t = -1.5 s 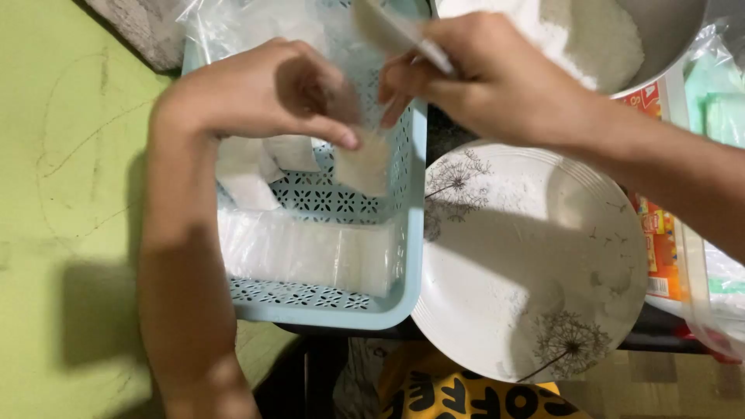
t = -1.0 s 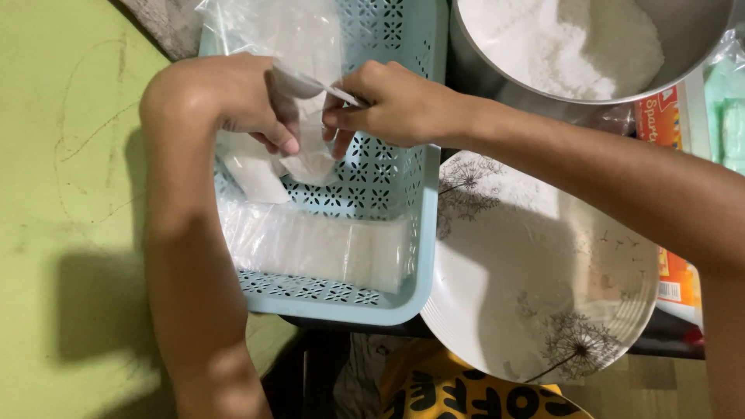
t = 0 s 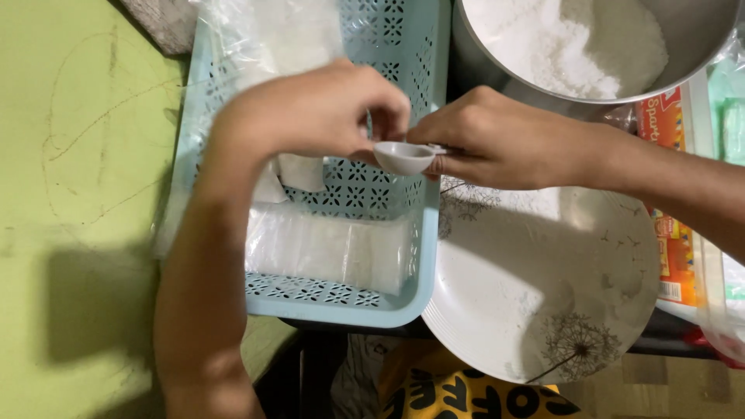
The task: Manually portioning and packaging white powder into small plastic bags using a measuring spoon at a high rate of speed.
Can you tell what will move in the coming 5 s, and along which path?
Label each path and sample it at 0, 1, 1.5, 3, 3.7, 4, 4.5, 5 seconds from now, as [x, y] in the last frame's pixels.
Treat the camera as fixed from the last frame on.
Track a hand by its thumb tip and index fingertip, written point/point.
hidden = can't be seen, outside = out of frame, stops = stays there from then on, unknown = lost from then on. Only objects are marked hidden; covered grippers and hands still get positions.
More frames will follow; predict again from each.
grey measuring spoon: [428, 152] [427, 257] [580, 222] [623, 174] [636, 219] [627, 217] [631, 233] [605, 213]
small clear plastic bag: hidden [390, 232] [482, 223] [543, 197] [547, 188] [545, 188] [544, 189] [537, 194]
small clear plastic bag: hidden hidden hidden [588, 257] [590, 252] [587, 254] [581, 248] [576, 246]
left hand: [386, 162]/[394, 162] [376, 252]/[398, 217] [430, 211]/[429, 217] [540, 180]/[548, 139] [519, 181]/[545, 139] [525, 184]/[542, 144] [517, 187]/[540, 153] [507, 185]/[541, 158]
right hand: [421, 162]/[424, 167] [412, 224]/[403, 241] [587, 185]/[539, 208] [556, 181]/[561, 163] [582, 185]/[582, 157] [576, 190]/[581, 163] [579, 195]/[583, 174] [565, 197]/[552, 175]

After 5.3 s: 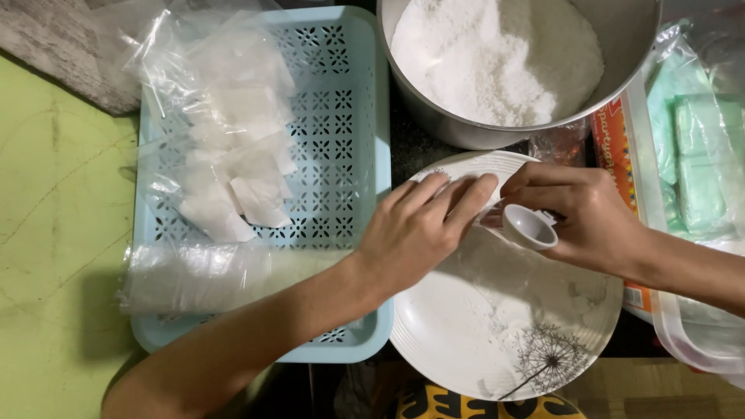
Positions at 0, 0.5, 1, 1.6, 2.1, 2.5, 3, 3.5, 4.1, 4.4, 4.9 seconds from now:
grey measuring spoon: [539, 223] [536, 225] [522, 225] [554, 108] outside [498, 63] [477, 34] outside [479, 72] [529, 26] [513, 91]
small clear plastic bag: [487, 230] [483, 236] [480, 245] [488, 228] [501, 222] [499, 225] [493, 226] [489, 236] [497, 212] [495, 220] [484, 210]
small clear plastic bag: [501, 293] [503, 298] [508, 295] [489, 300] [453, 285] stops
left hand: [453, 216]/[488, 176] [463, 245]/[488, 174] [473, 238]/[488, 195] [473, 230]/[455, 232] [468, 226]/[474, 222] [448, 227]/[478, 215] [468, 217]/[474, 214] [469, 217]/[477, 215] [460, 219]/[476, 207] [473, 219]/[480, 197] [459, 216]/[480, 200]
right hand: [493, 227]/[494, 209] [519, 233]/[530, 206] [518, 230]/[522, 206] [560, 138]/[544, 98] outside [546, 33]/[501, 49] [534, 9]/[483, 23] outside [505, 55]/[483, 61] [563, 8]/[536, 4] [538, 83]/[520, 81]

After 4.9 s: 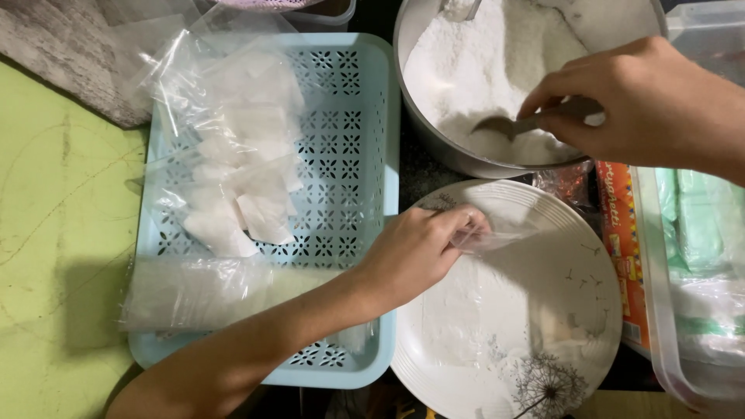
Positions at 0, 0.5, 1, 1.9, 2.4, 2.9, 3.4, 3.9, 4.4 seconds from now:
grey measuring spoon: [521, 125] [552, 133] [568, 195] [542, 168] [513, 84] [518, 130] [537, 140] [554, 198] [534, 208]
left hand: [463, 244]/[485, 229] [462, 242]/[484, 234] [471, 244]/[469, 239] [485, 245]/[482, 232] [467, 247]/[485, 226] [465, 251]/[483, 225] [469, 247]/[478, 224] [472, 241]/[482, 221] [486, 242]/[475, 235]
right hand: [546, 119]/[529, 115] [572, 142]/[555, 127] [585, 209]/[556, 179] [577, 170]/[559, 150] [537, 71]/[523, 69] [540, 126]/[527, 116] [556, 144]/[537, 131] [570, 213]/[538, 170] [565, 212]/[547, 187]

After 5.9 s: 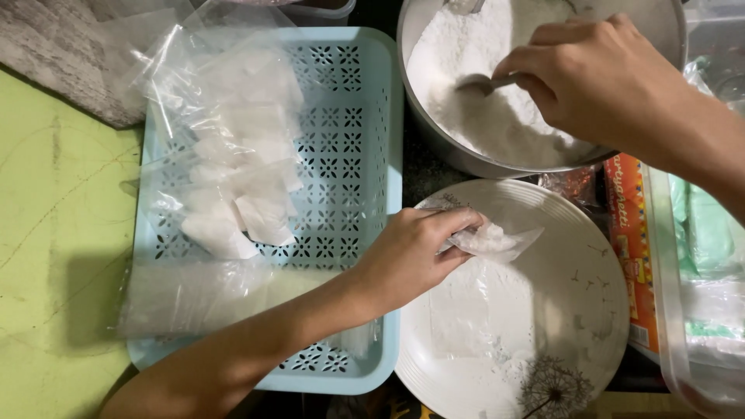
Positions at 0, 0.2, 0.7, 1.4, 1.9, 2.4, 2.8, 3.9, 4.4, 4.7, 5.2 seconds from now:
grey measuring spoon: [496, 83] [506, 113] [540, 122] [559, 184] [536, 207] [536, 225] [542, 69] [539, 112] [564, 181] [552, 195] [529, 220]
left hand: [475, 255]/[485, 226] [472, 253]/[484, 224] [476, 254]/[484, 224] [479, 251]/[471, 234] [491, 250]/[479, 229] [478, 246]/[487, 229] [468, 253]/[482, 225] [481, 257]/[481, 227] [472, 252]/[465, 242] [470, 246]/[452, 251] [486, 247]/[474, 239]
right hand: [524, 71]/[506, 71] [525, 112]/[518, 103] [557, 120]/[553, 111] [574, 196]/[550, 170] [558, 210]/[544, 188] [557, 225]/[545, 218] [563, 65]/[558, 51] [565, 107]/[546, 104] [583, 194]/[554, 162] [574, 197]/[548, 180] [572, 198]/[540, 208]

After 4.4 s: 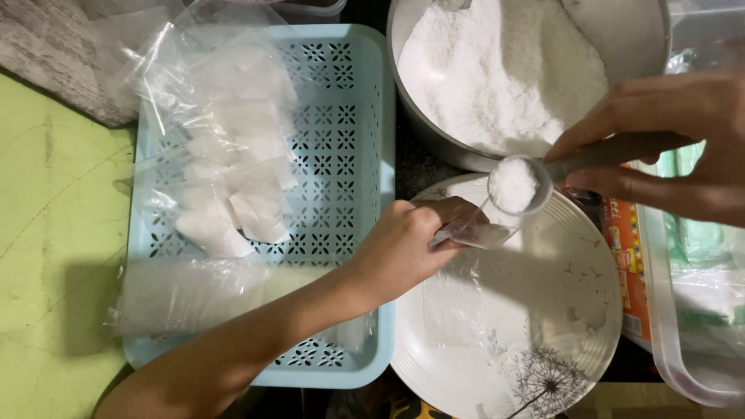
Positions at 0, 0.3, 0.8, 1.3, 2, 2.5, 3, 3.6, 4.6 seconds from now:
grey measuring spoon: [554, 171] [542, 185] [520, 210] [517, 66] [502, 117] [530, 117] [545, 171] [518, 204] [485, 91]
left hand: [467, 245]/[460, 236] [465, 239]/[447, 245] [480, 239]/[468, 232] [477, 244]/[482, 225] [475, 245]/[480, 225] [478, 246]/[482, 226] [476, 247]/[467, 226] [482, 244]/[468, 231] [476, 245]/[483, 224]
right hand: [572, 183]/[543, 153] [564, 186]/[539, 170] [562, 187]/[531, 197] [533, 65]/[524, 51] [530, 116]/[507, 107] [554, 123]/[537, 113] [564, 195]/[540, 156] [545, 198]/[525, 192] [522, 80]/[494, 81]

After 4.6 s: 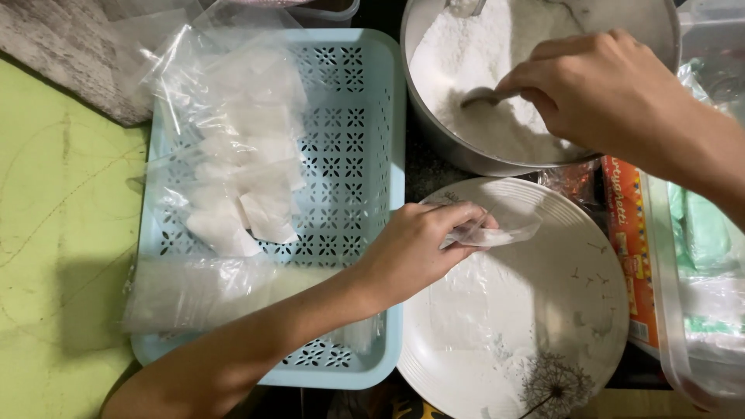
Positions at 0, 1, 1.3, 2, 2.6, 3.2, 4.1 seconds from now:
grey measuring spoon: [496, 95] [559, 129] [561, 172] [532, 208] [534, 75] [490, 106] [558, 153]
left hand: [485, 248]/[493, 227] [487, 249]/[490, 228] [486, 248]/[482, 221] [494, 246]/[464, 238] [488, 246]/[490, 229] [486, 246]/[487, 229] [479, 247]/[482, 219]
right hand: [533, 85]/[505, 86] [574, 139]/[560, 127] [576, 199]/[555, 159] [562, 208]/[542, 195] [558, 78]/[543, 61] [528, 96]/[498, 96] [573, 173]/[556, 142]

